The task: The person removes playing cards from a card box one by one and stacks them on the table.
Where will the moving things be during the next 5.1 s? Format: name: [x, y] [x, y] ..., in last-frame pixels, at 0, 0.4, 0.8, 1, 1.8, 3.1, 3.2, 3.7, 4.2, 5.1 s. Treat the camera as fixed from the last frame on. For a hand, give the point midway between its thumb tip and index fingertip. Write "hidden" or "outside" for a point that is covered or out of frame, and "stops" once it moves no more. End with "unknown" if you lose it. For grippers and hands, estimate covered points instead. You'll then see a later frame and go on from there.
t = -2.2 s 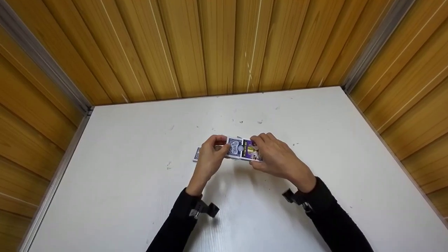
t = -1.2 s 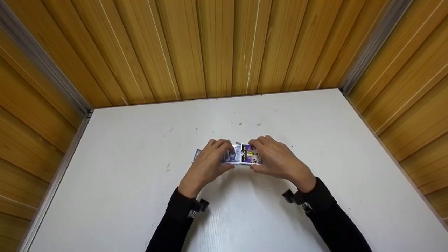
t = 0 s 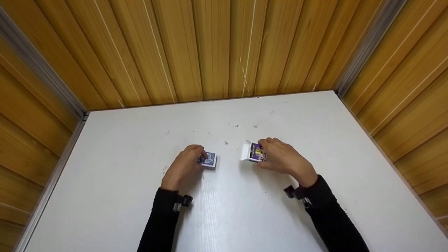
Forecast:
purple card box: [257, 153] [256, 153] [256, 154] [257, 154] [258, 152] [251, 152] [250, 153] [248, 156] [248, 157] [254, 151]
left hand: [206, 165] [205, 167] [205, 166] [206, 167] [204, 166] [240, 153] [240, 154] [241, 158] [239, 158] [231, 152]
right hand: [264, 156] [263, 159] [262, 159] [263, 159] [263, 157] [254, 156] [253, 157] [251, 161] [251, 161] [256, 156]

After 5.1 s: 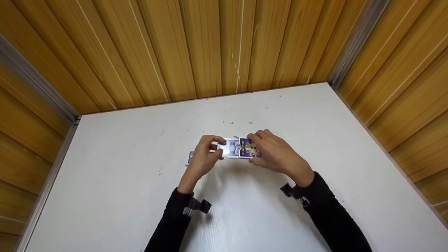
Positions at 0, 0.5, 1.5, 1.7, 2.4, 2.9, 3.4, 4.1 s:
purple card box: [249, 148] [248, 150] [255, 143] [256, 143] [254, 145] [254, 145] [254, 145] [257, 143]
blue-backed playing card: [230, 148] [227, 152] [206, 143] [201, 148] [204, 156] stops
left hand: [227, 150] [233, 161] [208, 154] [203, 157] [202, 163] [203, 164] [203, 164] [210, 144]
right hand: [252, 152] [251, 154] [258, 148] [259, 147] [258, 149] [258, 149] [258, 149] [260, 146]

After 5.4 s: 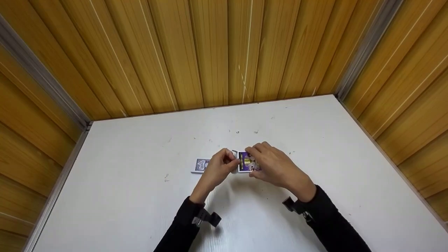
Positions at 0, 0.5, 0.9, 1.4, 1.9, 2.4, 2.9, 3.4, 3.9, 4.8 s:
purple card box: [249, 162] [247, 163] [249, 163] [252, 158] [253, 159] [252, 159] [256, 155] stops
blue-backed playing card: hidden hidden [236, 163] [232, 158] [232, 159] [231, 160] [220, 151] [208, 153] [212, 163] [212, 165]
left hand: [241, 163] [240, 166] [239, 164] [232, 159] [239, 167] [238, 166] [223, 160] [211, 162] [212, 171] [211, 173]
right hand: [251, 166] [251, 166] [252, 166] [255, 162] [255, 163] [255, 163] [260, 160] stops

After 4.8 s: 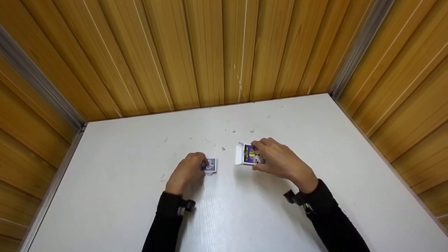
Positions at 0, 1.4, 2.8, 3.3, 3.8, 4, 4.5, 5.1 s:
purple card box: [253, 155] [255, 153] [244, 161] [244, 162] [247, 158] stops
blue-backed playing card: [208, 165] [198, 166] stops
left hand: [208, 172] [204, 162] [236, 164] [234, 165] [229, 158] [229, 160] [233, 170] [229, 170]
right hand: [257, 159] [258, 158] [247, 166] [246, 166] [249, 161] stops

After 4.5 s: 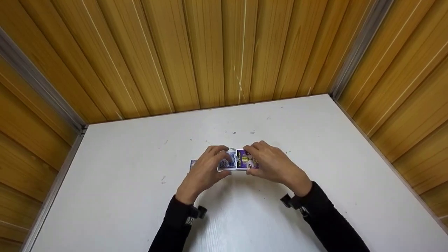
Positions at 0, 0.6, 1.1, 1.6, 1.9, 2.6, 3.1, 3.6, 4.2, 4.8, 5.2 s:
blue-backed playing card: [227, 161] [227, 161] [214, 156] [205, 158] [205, 160] [205, 165] [205, 166] [205, 168] [201, 168] stops
left hand: [234, 171] [229, 171] [215, 167] [205, 168] [204, 170] [204, 172] [204, 174] [201, 174] [202, 174] [228, 155] [234, 162]
right hand: [249, 163] [250, 163] [256, 158] [257, 158] [257, 159] [257, 159] [256, 160] [255, 161] [255, 162] [253, 162] [249, 164]

